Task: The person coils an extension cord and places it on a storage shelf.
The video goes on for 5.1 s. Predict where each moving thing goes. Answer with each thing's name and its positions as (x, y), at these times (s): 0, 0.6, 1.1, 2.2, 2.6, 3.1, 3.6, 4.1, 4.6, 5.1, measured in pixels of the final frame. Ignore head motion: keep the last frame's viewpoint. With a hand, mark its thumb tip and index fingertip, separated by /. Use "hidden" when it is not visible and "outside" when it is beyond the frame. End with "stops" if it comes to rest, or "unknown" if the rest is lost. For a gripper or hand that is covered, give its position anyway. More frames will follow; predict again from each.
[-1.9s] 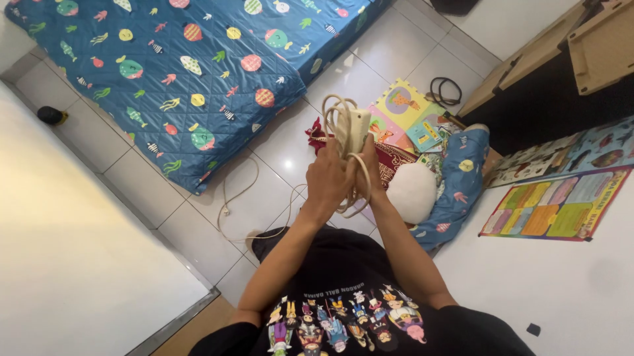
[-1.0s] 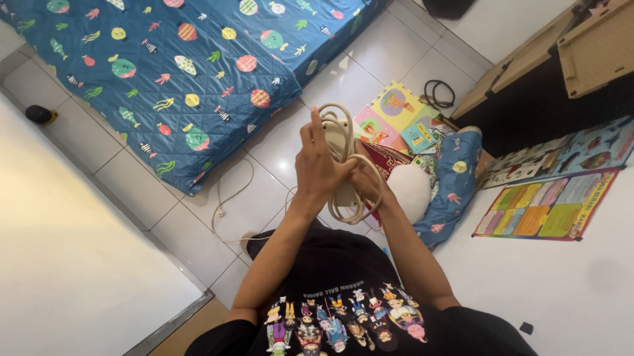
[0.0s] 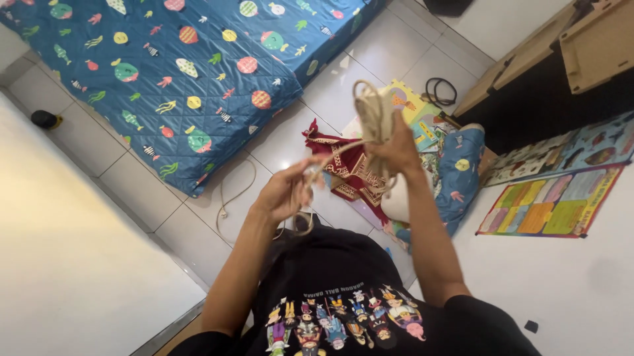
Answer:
beige extension cord with power strip: (376, 136) (325, 143) (332, 129) (341, 145) (423, 102) (330, 139) (329, 192) (333, 223) (335, 224) (338, 201)
left hand: (306, 159)/(326, 160) (288, 104)/(299, 97) (291, 118)/(293, 109) (309, 122)/(300, 114) (301, 197)/(302, 202) (335, 194)/(324, 187) (321, 175)/(315, 139) (318, 187)/(312, 166) (319, 176)/(314, 169) (298, 165)/(294, 140)
right hand: (360, 142)/(379, 120) (320, 149)/(319, 118) (326, 146)/(330, 97) (328, 158)/(335, 118) (397, 115)/(423, 90) (337, 152)/(350, 130) (327, 205)/(329, 170) (330, 230)/(313, 195) (345, 218)/(304, 206) (341, 210)/(316, 196)

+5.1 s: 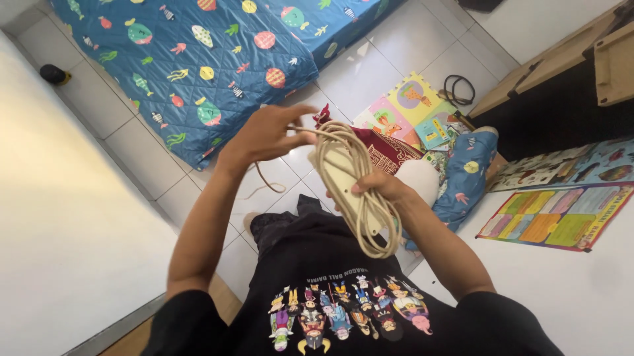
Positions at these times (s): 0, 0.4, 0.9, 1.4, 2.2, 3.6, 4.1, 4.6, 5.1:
beige extension cord with power strip: (354, 183) (389, 144) (383, 123) (378, 135) (374, 122) (514, 96) (370, 158) (363, 164) (370, 169)
left hand: (317, 141)/(315, 115) (295, 159)/(293, 140) (350, 178)/(351, 169) (312, 110)/(301, 77) (377, 171)/(347, 127) (288, 167)/(294, 164) (368, 118)/(362, 115) (364, 118)/(362, 111) (375, 126)/(372, 116)
right hand: (355, 192)/(329, 176) (392, 142)/(373, 123) (380, 124)/(384, 105) (376, 138)/(372, 119) (359, 136)/(362, 112) (493, 105)/(513, 73) (367, 164)/(362, 121) (359, 170)/(357, 149) (362, 175)/(356, 153)

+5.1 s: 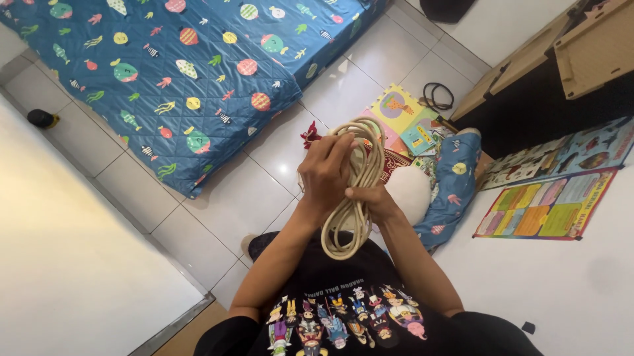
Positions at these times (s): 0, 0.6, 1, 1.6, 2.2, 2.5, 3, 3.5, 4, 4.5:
beige extension cord with power strip: (357, 183) (392, 155) (412, 139) (374, 155) (376, 168) (371, 166) (372, 168) (380, 158) (371, 160) (375, 164)
left hand: (355, 143)/(351, 134) (327, 177)/(327, 181) (316, 167)/(324, 162) (349, 179)/(349, 166) (353, 177)/(349, 170) (352, 182)/(354, 158) (359, 183)/(363, 171) (389, 212)/(356, 158) (370, 187)/(350, 163) (364, 183)/(360, 149)
right hand: (351, 189)/(343, 168) (391, 164)/(376, 135) (404, 147)/(412, 118) (368, 166)/(368, 143) (371, 173)/(376, 144) (364, 174)/(375, 142) (361, 174)/(368, 152) (362, 166)/(364, 150) (383, 165)/(375, 152) (383, 170)/(376, 152)

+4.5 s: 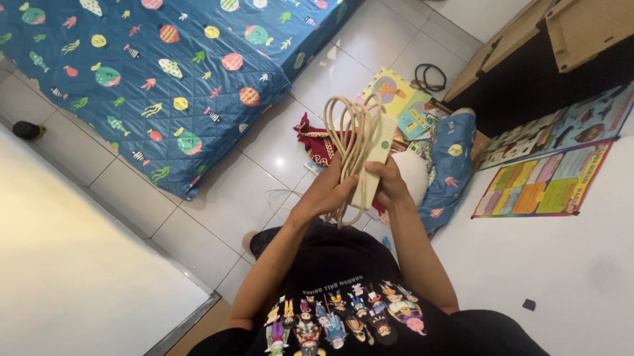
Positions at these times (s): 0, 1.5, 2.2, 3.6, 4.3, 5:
beige extension cord with power strip: (365, 156) (366, 167) (370, 171) (506, 122) (369, 176) (389, 182)
left hand: (354, 177)/(348, 142) (357, 198)/(349, 150) (362, 191)/(359, 158) (319, 206)/(321, 213) (341, 152)/(334, 149) (347, 142)/(331, 110)
right hand: (373, 162)/(366, 143) (383, 156)/(369, 144) (404, 186)/(356, 148) (536, 167)/(480, 95) (391, 181)/(337, 146) (431, 196)/(363, 158)

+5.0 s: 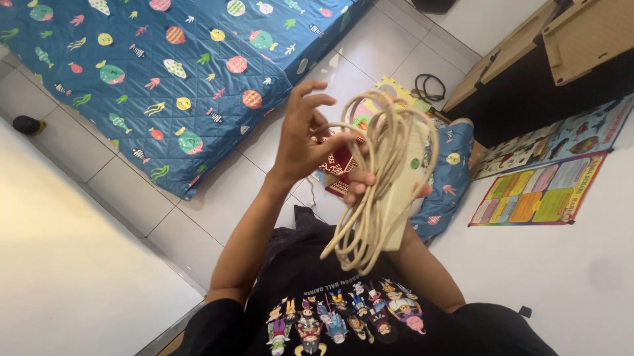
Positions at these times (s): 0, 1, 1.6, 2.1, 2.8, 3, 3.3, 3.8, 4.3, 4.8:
beige extension cord with power strip: (391, 180) (394, 154) (383, 149) (380, 164) (374, 180) (399, 170) (426, 154) (497, 131) (387, 163) (379, 177)
left hand: (351, 140)/(337, 109) (355, 186)/(361, 161) (383, 188)/(354, 176) (369, 171)/(351, 180) (370, 194)/(374, 178) (360, 191)/(373, 190) (348, 180)/(365, 202) (293, 167)/(290, 177) (350, 141)/(339, 144) (351, 147)/(326, 141)
right hand: (432, 194)/(366, 156) (419, 162)/(372, 135) (396, 163)/(367, 139) (391, 181)/(364, 141) (391, 212)/(358, 170) (411, 192)/(376, 151) (447, 165)/(404, 131) (547, 149)/(478, 125) (414, 153)/(368, 130) (416, 173)/(360, 149)

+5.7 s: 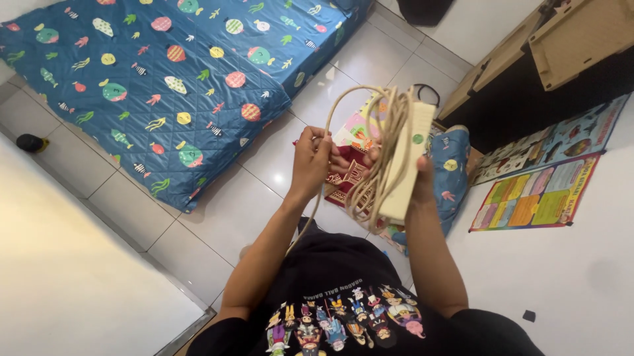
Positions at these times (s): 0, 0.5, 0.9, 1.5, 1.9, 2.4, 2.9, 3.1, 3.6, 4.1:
beige extension cord with power strip: (396, 160) (380, 167) (380, 166) (416, 160) (414, 164) (395, 166) (390, 165) (371, 167) (367, 178) (354, 179)
left hand: (329, 136)/(330, 138) (351, 154)/(345, 161) (348, 149)/(347, 164) (317, 174)/(320, 178) (323, 179)/(326, 191) (347, 197)/(348, 190) (359, 189)/(355, 186) (362, 181)/(340, 135) (362, 193)/(370, 168) (352, 189)/(359, 177)
right hand: (420, 160)/(378, 138) (403, 166)/(365, 149) (401, 167)/(362, 141) (452, 159)/(395, 140) (454, 157)/(395, 144) (421, 163)/(380, 143) (414, 165)/(373, 141) (382, 171)/(358, 147) (387, 190)/(357, 163) (369, 191)/(346, 160)

